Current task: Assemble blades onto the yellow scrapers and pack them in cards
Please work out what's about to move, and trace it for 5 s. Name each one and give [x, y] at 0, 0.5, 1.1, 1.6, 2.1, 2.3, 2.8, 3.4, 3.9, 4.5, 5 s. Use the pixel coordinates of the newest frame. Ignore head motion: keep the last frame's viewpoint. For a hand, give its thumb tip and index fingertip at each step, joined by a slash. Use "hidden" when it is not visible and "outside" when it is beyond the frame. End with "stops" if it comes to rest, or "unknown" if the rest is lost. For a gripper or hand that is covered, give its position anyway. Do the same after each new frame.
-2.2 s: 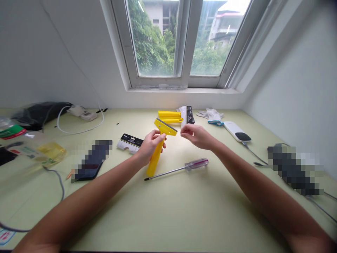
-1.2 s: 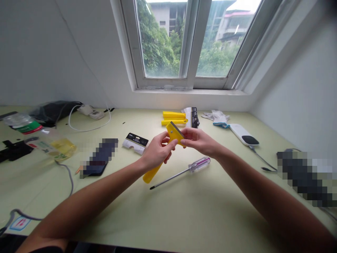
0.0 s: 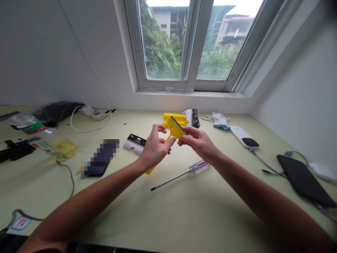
yellow scraper with blade: [166, 143] [168, 135] [160, 142] [164, 150] [165, 153] [166, 154] [165, 155] [167, 158] [163, 155] stops
purple-handled screwdriver: [185, 173] [185, 173] [185, 173] [185, 173] [185, 173] [185, 173] [185, 173] [185, 173] [184, 175] [207, 137] [202, 138]
left hand: [176, 138]/[168, 131] [168, 141]/[178, 135] [170, 136]/[172, 132] [171, 137]/[170, 133] [173, 138]/[173, 136] [174, 140]/[173, 137] [174, 142]/[174, 140] [178, 146]/[175, 143] [172, 141]/[169, 139] stops
right hand: [182, 136]/[178, 130] [187, 133]/[181, 130] [233, 162]/[232, 163] [190, 136]/[188, 136] [180, 133]/[177, 134] [179, 134]/[177, 136] [177, 137]/[180, 132] [179, 140]/[179, 134] [199, 181]/[192, 174] [215, 141]/[207, 138] [209, 141]/[202, 138]

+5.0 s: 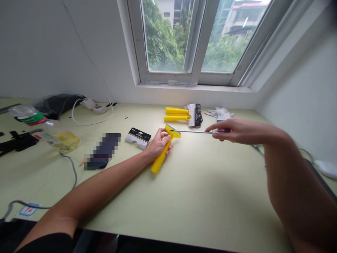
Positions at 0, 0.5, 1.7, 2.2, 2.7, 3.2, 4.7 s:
purple-handled screwdriver: [206, 132] hidden [198, 119] stops

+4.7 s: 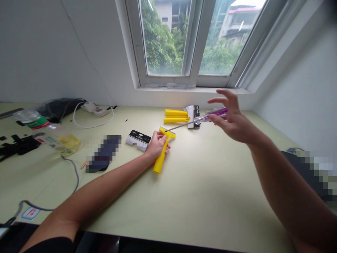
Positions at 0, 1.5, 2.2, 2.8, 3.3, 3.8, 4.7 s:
yellow scraper with blade: [163, 150] [163, 150] [161, 144] [152, 128] [139, 118] [133, 114] [167, 131]
purple-handled screwdriver: [195, 121] [199, 128] [218, 137] [218, 142] stops
black and white packaging card: [138, 139] [138, 139] [138, 139] [138, 139] [138, 146] [152, 151] [173, 147]
left hand: [170, 135]/[164, 135] [169, 135]/[165, 136] [164, 134]/[162, 130] [156, 118]/[148, 114] [144, 108]/[139, 105] [135, 101]/[130, 102] [168, 120]/[166, 120]
right hand: [211, 115]/[216, 93] [208, 127]/[205, 122] [232, 136]/[226, 136] [173, 137]/[171, 134] [139, 146]/[145, 142] [164, 150]/[162, 149] [180, 141]/[183, 139]

